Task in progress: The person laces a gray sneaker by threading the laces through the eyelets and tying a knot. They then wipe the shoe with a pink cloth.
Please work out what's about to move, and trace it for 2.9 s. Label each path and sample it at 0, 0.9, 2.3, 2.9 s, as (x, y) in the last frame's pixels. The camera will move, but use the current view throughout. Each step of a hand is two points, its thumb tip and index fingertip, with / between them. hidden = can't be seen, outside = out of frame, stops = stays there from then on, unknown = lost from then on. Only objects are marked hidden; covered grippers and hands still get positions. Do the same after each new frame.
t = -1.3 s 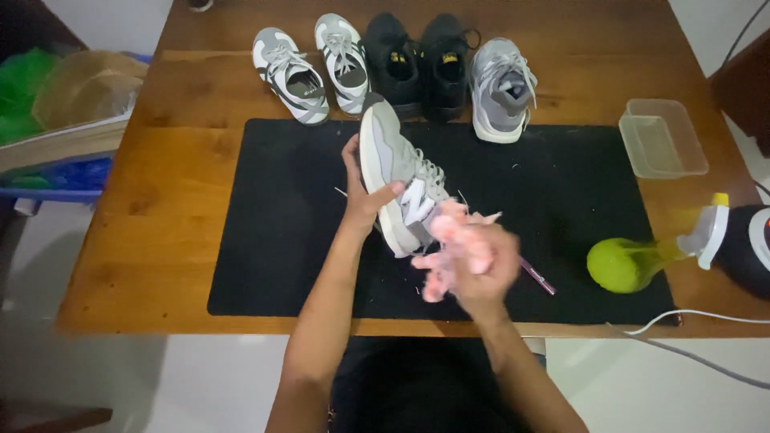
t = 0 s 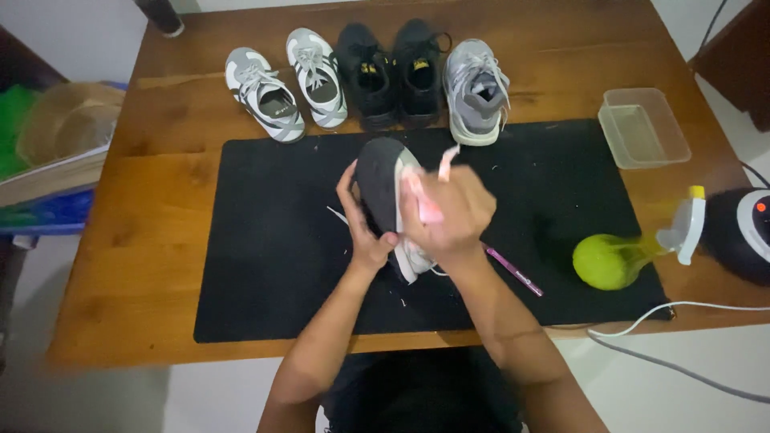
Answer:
gray sneaker with white midsole: (395, 204) (391, 182) (378, 180) (335, 197)
pink cloth: (428, 198) (421, 229) (433, 257) (425, 248)
left hand: (393, 245)/(347, 162) (381, 192)/(333, 155) (389, 180)/(319, 159) (309, 183)/(311, 160)
right hand: (406, 183)/(415, 181) (407, 202)/(416, 220) (409, 257)/(419, 259) (379, 273)/(392, 219)

